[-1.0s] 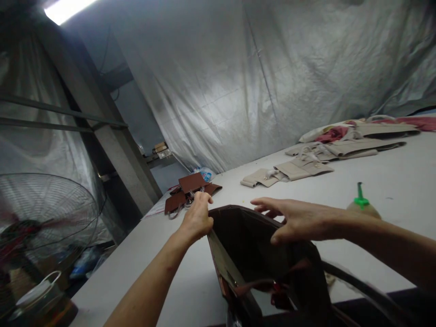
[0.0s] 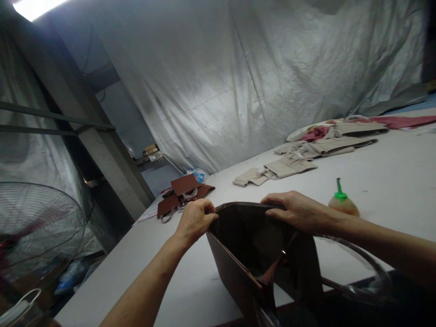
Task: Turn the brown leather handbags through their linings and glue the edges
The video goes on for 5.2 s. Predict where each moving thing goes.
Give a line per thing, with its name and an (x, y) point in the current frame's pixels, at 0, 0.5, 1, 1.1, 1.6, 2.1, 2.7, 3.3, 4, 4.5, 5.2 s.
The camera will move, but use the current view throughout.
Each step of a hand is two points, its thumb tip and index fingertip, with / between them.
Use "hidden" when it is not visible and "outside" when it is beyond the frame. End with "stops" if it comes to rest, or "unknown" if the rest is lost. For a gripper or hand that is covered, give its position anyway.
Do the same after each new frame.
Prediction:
brown leather handbag with olive lining: (264, 260) (264, 259) (265, 259) (265, 260) (265, 258) (262, 260) (268, 261) (270, 261) (259, 262) (260, 265) (274, 280)
left hand: (216, 216)/(214, 216) (219, 215)/(216, 213) (220, 211)/(216, 214) (219, 211)/(216, 215) (219, 209)/(217, 213) (217, 210)/(215, 215) (224, 224)/(214, 207) (216, 225)/(217, 221) (224, 214)/(227, 209) (228, 208)/(226, 208) (228, 210)/(230, 212)
right hand: (268, 213)/(261, 213) (268, 213)/(261, 215) (270, 209)/(264, 210) (270, 209)/(265, 211) (264, 205)/(261, 205) (245, 208)/(244, 208) (232, 208)/(230, 209) (233, 215)/(225, 214) (235, 202)/(238, 206) (234, 202)/(235, 206) (234, 207)/(234, 212)

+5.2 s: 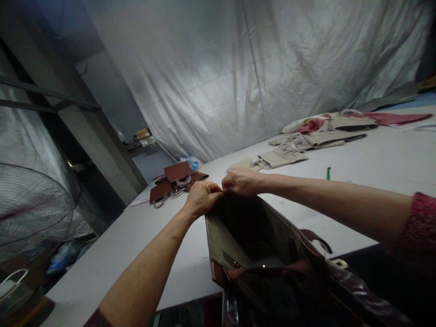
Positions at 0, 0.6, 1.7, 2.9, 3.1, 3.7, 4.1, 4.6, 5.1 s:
brown leather handbag with olive lining: (262, 258) (257, 232) (222, 238) (221, 239) (221, 241) (221, 242) (223, 240) stops
left hand: (222, 195)/(224, 197) (212, 161)/(208, 162) (187, 225)/(189, 214) (190, 225)/(189, 221) (190, 224)/(189, 221) (189, 225)/(188, 227) (184, 220)/(187, 226) (187, 224)/(189, 229) (189, 224)/(189, 230)
right hand: (228, 192)/(228, 197) (228, 173)/(228, 175) (264, 201)/(265, 206) (211, 199)/(212, 203) (211, 197)/(214, 201) (211, 196)/(216, 200) (220, 201)/(220, 204) (223, 189)/(217, 185) (223, 189)/(221, 192)

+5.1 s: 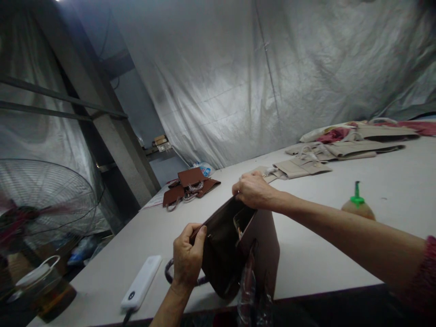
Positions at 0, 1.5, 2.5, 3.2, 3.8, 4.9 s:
brown leather handbag with olive lining: (240, 247) (236, 252) (241, 252) (247, 256) (257, 256) (240, 252)
left hand: (206, 228)/(205, 234) (224, 210)/(227, 209) (235, 203)/(234, 203) (239, 207)/(244, 204) (229, 197)/(226, 202) (219, 209)/(217, 210)
right hand: (239, 195)/(237, 199) (248, 194)/(245, 196) (248, 197)/(241, 192) (252, 194)/(248, 196) (245, 192)/(239, 184) (256, 212)/(254, 209)

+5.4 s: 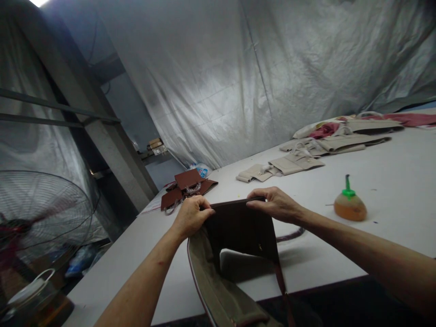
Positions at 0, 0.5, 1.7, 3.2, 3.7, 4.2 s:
left hand: (212, 211)/(210, 212) (211, 209)/(210, 212) (208, 217)/(212, 210) (211, 206)/(215, 206) (215, 204)/(218, 203) (211, 212)/(213, 202)
right hand: (249, 204)/(248, 207) (232, 206)/(238, 205) (226, 202)/(218, 203) (220, 204)/(219, 208) (221, 202)/(224, 205) (227, 205)/(240, 207)

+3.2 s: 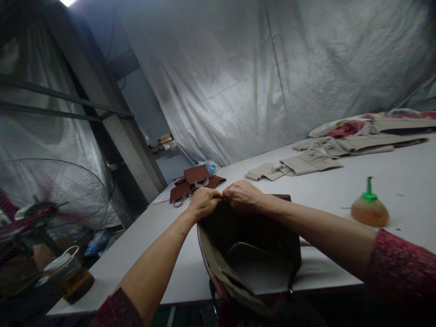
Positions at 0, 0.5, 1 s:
right hand: (231, 199)/(230, 203) (233, 197)/(235, 200) (239, 200)/(251, 203)

